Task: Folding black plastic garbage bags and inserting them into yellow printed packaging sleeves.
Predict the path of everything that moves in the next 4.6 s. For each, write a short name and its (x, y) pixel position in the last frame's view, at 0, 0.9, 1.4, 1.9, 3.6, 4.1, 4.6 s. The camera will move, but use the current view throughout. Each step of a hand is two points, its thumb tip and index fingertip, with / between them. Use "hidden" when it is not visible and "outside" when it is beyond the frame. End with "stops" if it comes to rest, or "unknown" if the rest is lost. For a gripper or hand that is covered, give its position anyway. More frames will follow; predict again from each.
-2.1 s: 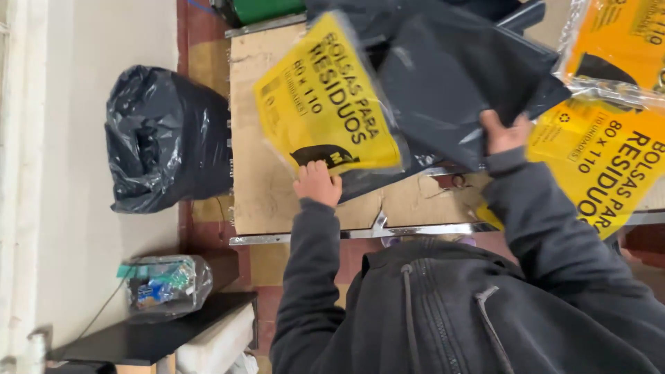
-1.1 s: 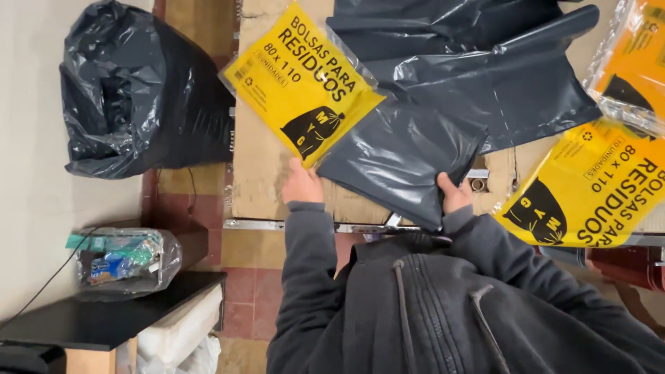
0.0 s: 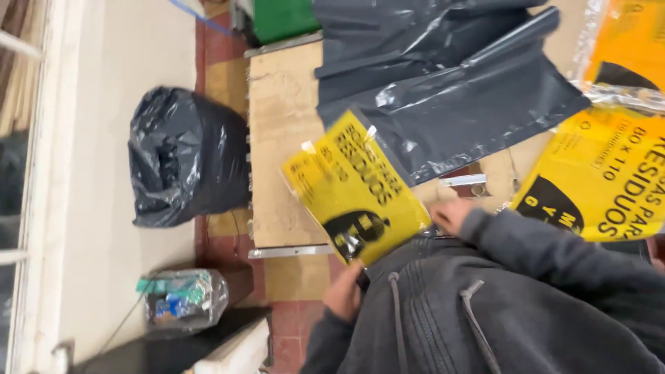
yellow printed packaging sleeve: (355, 191) outside outside outside hidden hidden hidden
black plastic garbage bags: (436, 68) (436, 68) (436, 68) (436, 68) (472, 117) (455, 185) (456, 100)
yellow printed packaging sleeve: (592, 175) (592, 175) (613, 187) (634, 150) outside stops
left hand: (351, 277)/(355, 259) (550, 260)/(566, 251) (546, 213)/(552, 205) (428, 218)/(426, 212) (317, 228)/(329, 205) (259, 253)/(255, 238) (339, 120)/(322, 91)
right hand: (431, 216)/(433, 215) outside outside (648, 104)/outside (606, 203)/(590, 187) outside (600, 113)/(610, 85)

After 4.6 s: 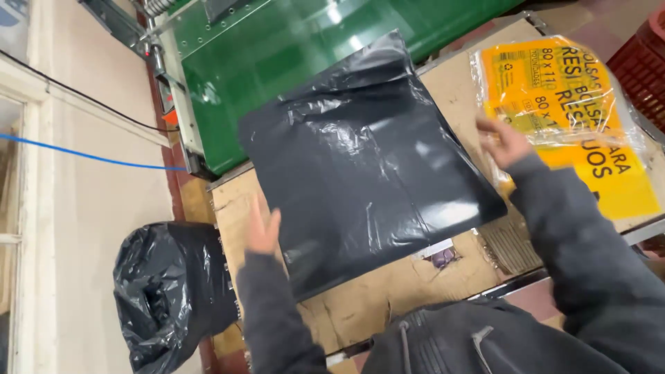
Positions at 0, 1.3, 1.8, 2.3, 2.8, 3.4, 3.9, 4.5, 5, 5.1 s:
black plastic garbage bags: (369, 166) (366, 165) (376, 160) (392, 189) (380, 171) (387, 209) (393, 205) (392, 213) (386, 209) (389, 204)
left hand: (276, 212)/(254, 194) (372, 176)/(358, 153) (267, 145)/(295, 144) (280, 180)/(265, 171) (270, 201)/(273, 186) (383, 209)/(367, 188) (344, 284)/(333, 265) (351, 232)/(360, 240) (355, 199)/(337, 197) (360, 190)/(346, 186)
right hand: (483, 143)/(480, 121) (403, 105)/(410, 76) (415, 67)/(421, 54) (454, 99)/(445, 93) (460, 103)/(453, 99) (381, 202)/(376, 175) (408, 244)/(395, 211) (427, 245)/(423, 248) (432, 252)/(443, 249) (439, 246)/(447, 238)

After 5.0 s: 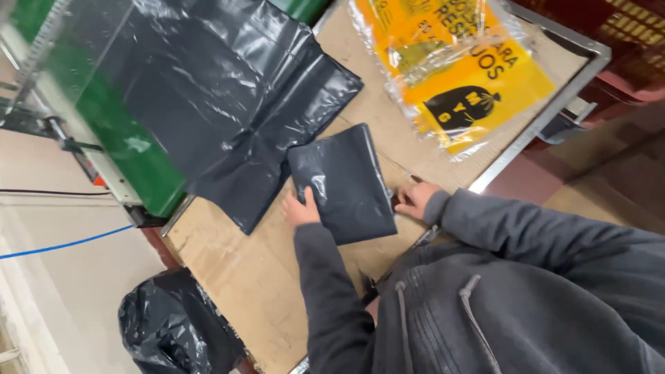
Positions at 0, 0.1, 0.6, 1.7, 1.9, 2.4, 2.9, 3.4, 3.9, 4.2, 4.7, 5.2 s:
black plastic garbage bags: (343, 185) (343, 180) (452, 163) (417, 179) (363, 219) (328, 148) (387, 221) (349, 229) (364, 238) (369, 241) hidden hidden
yellow printed packaging sleeve: (468, 78) (468, 78) (468, 78) (401, 157) (320, 207) (251, 242) (264, 266) (248, 262) (277, 250) (317, 229) (350, 245) (509, 109)
left hand: (307, 189)/(291, 194) (308, 179)/(294, 180) (436, 184)/(445, 179) (421, 227)/(416, 216) (378, 268)/(361, 254) (313, 272)/(310, 267) (318, 266)/(311, 266) (311, 296)/(303, 298) (330, 302)/(323, 299) (364, 302)/(353, 295) (391, 293)/(391, 291) (347, 247)/(346, 244)
right hand: (395, 209)/(405, 201) (396, 201)/(402, 190) (513, 146)/(505, 119) (466, 123)/(461, 111) (374, 148)/(369, 138) (358, 141)/(355, 126) (409, 191)/(403, 187) (394, 226)/(393, 222) (314, 196)/(316, 191) (369, 187)/(366, 182) (409, 266)/(379, 221) (620, 90)/(611, 71)

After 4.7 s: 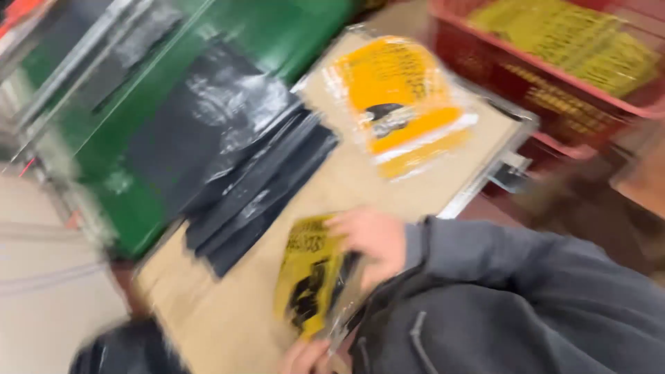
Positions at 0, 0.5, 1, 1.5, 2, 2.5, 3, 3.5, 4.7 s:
yellow printed packaging sleeve: (317, 275) (456, 172) (632, 100) hidden hidden hidden hidden hidden hidden
black plastic garbage bags: (229, 156) (229, 156) (229, 156) (266, 151) (244, 183) (288, 210) (306, 208) (311, 231) (303, 198)
left hand: (349, 329)/(349, 326) (317, 282)/(317, 279) (329, 271)/(329, 265) (312, 315)/(312, 309) (379, 231)/(382, 228) (275, 295)/(288, 280) (256, 330)/(258, 321) (69, 311)/(92, 263) (264, 301)/(262, 312)
right hand: (360, 293)/(340, 249) (528, 163)/(517, 148) (431, 142)/(435, 131) (365, 167)/(367, 161) (328, 184)/(328, 179) (453, 170)/(440, 177) (470, 199)/(473, 205) (428, 167)/(415, 175) (404, 182)/(410, 179)

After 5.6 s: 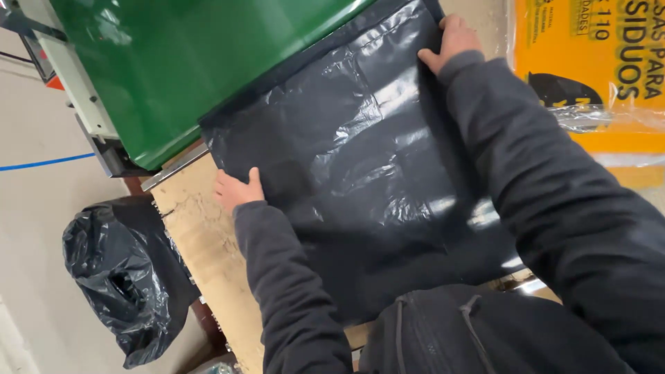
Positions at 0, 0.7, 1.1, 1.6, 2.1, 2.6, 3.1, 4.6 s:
black plastic garbage bags: (359, 171) (372, 152) (376, 150) (381, 162) (422, 195) (441, 261) (455, 345) (437, 317)
left hand: (254, 171)/(223, 170) (413, 144)/(397, 108) (372, 110)/(375, 95) (324, 125)/(333, 114) (242, 187)/(260, 173) (272, 204)/(268, 198) (326, 354)/(329, 337) (353, 309)/(336, 286)
right hand: (421, 55)/(444, 24) (431, 26)/(447, 13) (420, 20)/(435, 6) (427, 24)/(438, 6) (534, 122)/(524, 112) (486, 109)/(486, 101) (538, 283)/(539, 271) (458, 247)/(463, 217)

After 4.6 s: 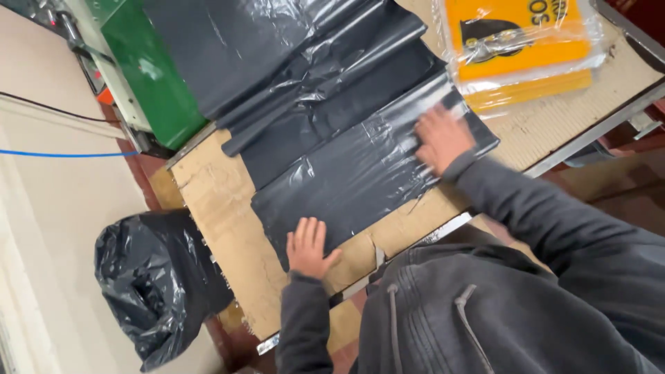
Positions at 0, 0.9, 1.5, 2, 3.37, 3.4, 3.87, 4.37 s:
black plastic garbage bags: (374, 171) (461, 148) outside outside (601, 146) stops
black plastic garbage bags: (296, 62) (296, 62) (296, 62) (296, 62) (315, 83) (315, 86) (367, 159) (372, 202)
left hand: (334, 239)/(316, 215) (371, 183)/(364, 189) (424, 129)/(411, 124) (497, 85)/(499, 83) (327, 203)/(356, 192) (320, 200)/(355, 188) (281, 292)/(283, 269) outside/(246, 325)
right hand: (414, 159)/(414, 131) (445, 212)/(441, 215) (504, 145)/(517, 118) (576, 172)/(570, 168) (416, 86)/(412, 84) (419, 92)/(414, 88) (532, 194)/(502, 175) unknown

